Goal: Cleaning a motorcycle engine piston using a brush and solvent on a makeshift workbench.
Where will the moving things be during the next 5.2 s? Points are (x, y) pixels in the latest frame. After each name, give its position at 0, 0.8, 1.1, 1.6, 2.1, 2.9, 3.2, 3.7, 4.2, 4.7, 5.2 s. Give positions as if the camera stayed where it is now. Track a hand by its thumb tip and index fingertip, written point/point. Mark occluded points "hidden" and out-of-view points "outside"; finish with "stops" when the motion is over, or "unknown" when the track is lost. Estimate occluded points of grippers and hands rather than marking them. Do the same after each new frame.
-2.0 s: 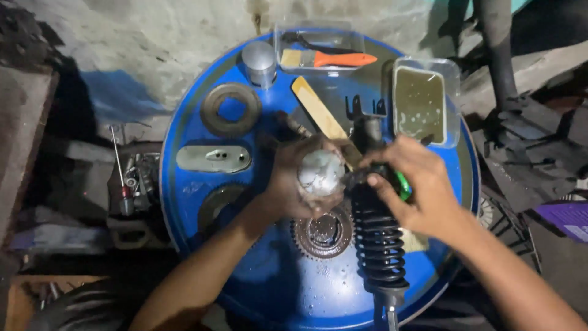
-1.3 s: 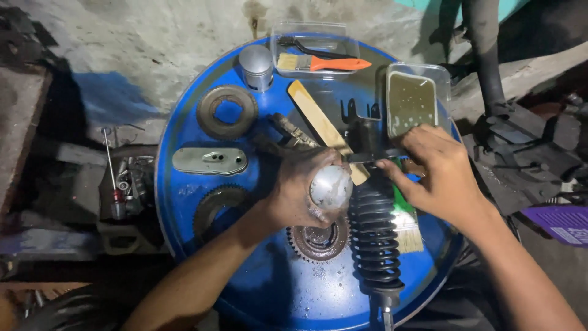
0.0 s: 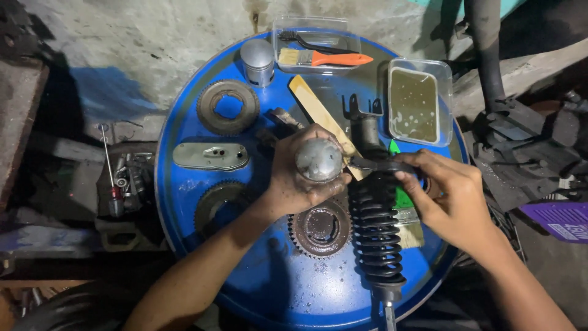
silver engine piston: (318, 161) (318, 161) (320, 162) (321, 169) (315, 160) (328, 151) (329, 158) (335, 166) (336, 172) (352, 169) (357, 155)
small black scrub brush with pale bristles: (386, 165) (363, 175) (370, 174) (364, 176) (366, 178) (367, 134) (352, 129) (354, 130) (352, 134) (366, 128) (365, 119)
left hand: (352, 176)/(335, 153) (350, 179)/(332, 152) (339, 167)/(331, 156) (321, 143)/(318, 159) (320, 140)/(318, 155) (320, 133)/(324, 116) (323, 135)/(337, 126) (348, 156)/(352, 143) (355, 163)/(346, 140) (356, 171)/(359, 141) (344, 153)/(342, 119)
right hand: (398, 175)/(399, 163) (374, 193)/(371, 174) (379, 188)/(379, 181) (372, 189)/(370, 182) (372, 192)/(372, 185) (347, 185)/(362, 146) (324, 183)/(349, 141) (337, 181)/(351, 146) (330, 186)/(351, 147) (341, 176)/(363, 141) (355, 169)/(365, 126)

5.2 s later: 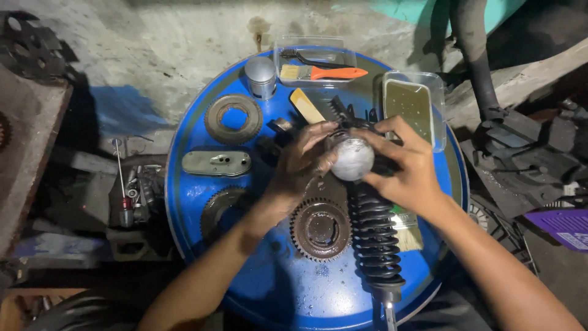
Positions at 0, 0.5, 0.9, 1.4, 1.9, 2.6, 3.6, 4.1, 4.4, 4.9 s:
silver engine piston: (350, 157) (352, 151) (352, 149) (344, 138) (355, 148) (358, 149) (364, 154) (365, 156) (363, 155) (349, 157)
small black scrub brush with pale bristles: (356, 124) (364, 124) (361, 118) (378, 109) (380, 126) (385, 114) (396, 117) (385, 124) stops
left hand: (338, 155)/(336, 125) (352, 164)/(343, 130) (349, 167)/(336, 125) (344, 156)/(337, 122) (352, 164)/(351, 135) (346, 169)/(340, 130) (348, 173)/(344, 132) (348, 170)/(349, 133) (345, 165)/(349, 132) (329, 162)/(336, 137)
right hand: (348, 171)/(356, 130) (349, 177)/(357, 130) (356, 163)/(359, 131) (367, 156)/(368, 109) (357, 170)/(369, 119) (369, 178)/(383, 128) (371, 185)/(391, 131) (375, 177)/(385, 140) (369, 177)/(385, 139) (342, 179)/(378, 140)

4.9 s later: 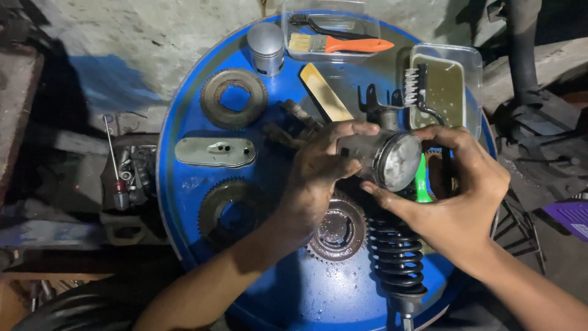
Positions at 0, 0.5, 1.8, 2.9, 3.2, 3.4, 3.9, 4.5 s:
silver engine piston: (382, 157) (374, 161) (380, 146) (390, 156) (396, 156) (381, 166) (372, 169) (371, 177)
small black scrub brush with pale bristles: (435, 115) (426, 119) (420, 105) (414, 115) (419, 118) (400, 132) (397, 127) (380, 139)
left hand: (359, 165)/(367, 132) (348, 159)/(363, 139) (358, 155)/(372, 128) (365, 166)/(368, 123) (360, 167)/(373, 116) (354, 172)/(365, 122) (342, 178)/(355, 129) (350, 188)/(349, 150)
right hand: (369, 182)/(420, 136) (363, 187)/(411, 137) (381, 170)/(409, 128) (386, 185)/(411, 139) (387, 187)/(414, 140) (374, 200)/(400, 154) (361, 201)/(388, 153) (365, 205)/(385, 156)

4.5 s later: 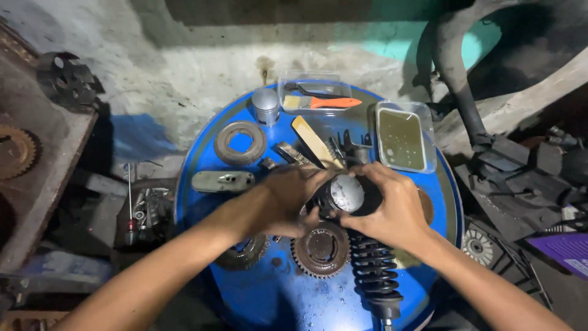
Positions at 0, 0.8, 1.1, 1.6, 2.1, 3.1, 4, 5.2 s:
silver engine piston: (344, 194) (330, 202) (326, 207) (327, 197) (329, 192) (324, 179) (319, 192) (324, 213)
small black scrub brush with pale bristles: (346, 164) (346, 161) (345, 170) (339, 165) (346, 156) (418, 155) (392, 159) (392, 159)
green-handled paintbrush: (397, 250) (397, 250) (397, 250) (397, 250) (397, 250) (397, 250) (398, 220) (374, 187)
left hand: (328, 204)/(328, 176) (344, 230)/(343, 196) (333, 239)/(328, 206) (348, 225)/(342, 185) (335, 192)/(331, 166) (337, 196)/(338, 191) (328, 211)/(332, 178) (334, 223)/(342, 201)
right hand: (340, 216)/(351, 176) (330, 226)/(338, 185) (338, 229)/(336, 188) (344, 218)/(337, 179) (344, 207)/(342, 170) (435, 171)/(422, 145) (399, 220)/(403, 203) (355, 206)/(358, 198)

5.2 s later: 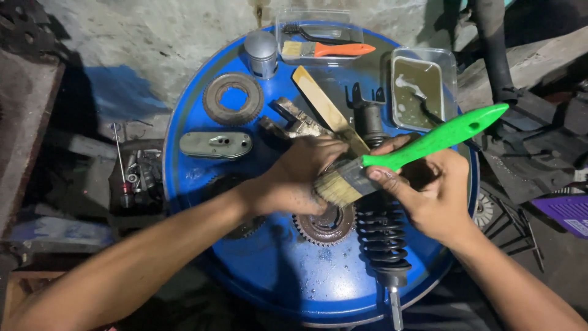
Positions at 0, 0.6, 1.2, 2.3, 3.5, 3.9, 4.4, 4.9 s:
silver engine piston: (331, 179) (356, 205) (331, 178) (334, 174) (290, 117) (287, 119) (301, 118) (306, 94)
green-handled paintbrush: (404, 154) (402, 142) (395, 155) (440, 129) (471, 110) stops
left hand: (341, 191)/(352, 167) (357, 219)/(373, 187) (325, 191)/(350, 155) (331, 192)/(345, 170) (266, 98)/(329, 90) (267, 103)/(329, 95) (280, 93)/(327, 90) (281, 76)/(310, 80)
right hand: (369, 174)/(372, 164) (374, 149)/(375, 146) (369, 167)/(376, 158) (394, 135)/(400, 132) (429, 106)/(433, 108) (430, 106)/(434, 111) (435, 104)/(440, 107) (435, 104)/(440, 107)

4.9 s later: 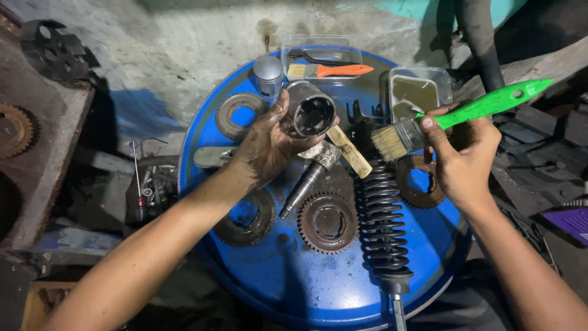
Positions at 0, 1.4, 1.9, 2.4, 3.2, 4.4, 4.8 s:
silver engine piston: (309, 109) (312, 140) (319, 146) (313, 140) (340, 143) (349, 143) (349, 146)
green-handled paintbrush: (455, 117) (463, 132) (438, 174) (416, 186) stops
left hand: (286, 93)/(312, 97) (329, 165)/(318, 123) (321, 165)/(328, 129) (323, 162)/(323, 123) (341, 157)/(347, 119) (366, 179)/(355, 110) (365, 180)/(355, 113)
right hand: (427, 116)/(432, 118) (443, 138)/(446, 137) (426, 189)/(421, 183) (432, 167)/(425, 167) (329, 167)/(342, 129) (349, 160)/(353, 127) (348, 160)/(355, 129)

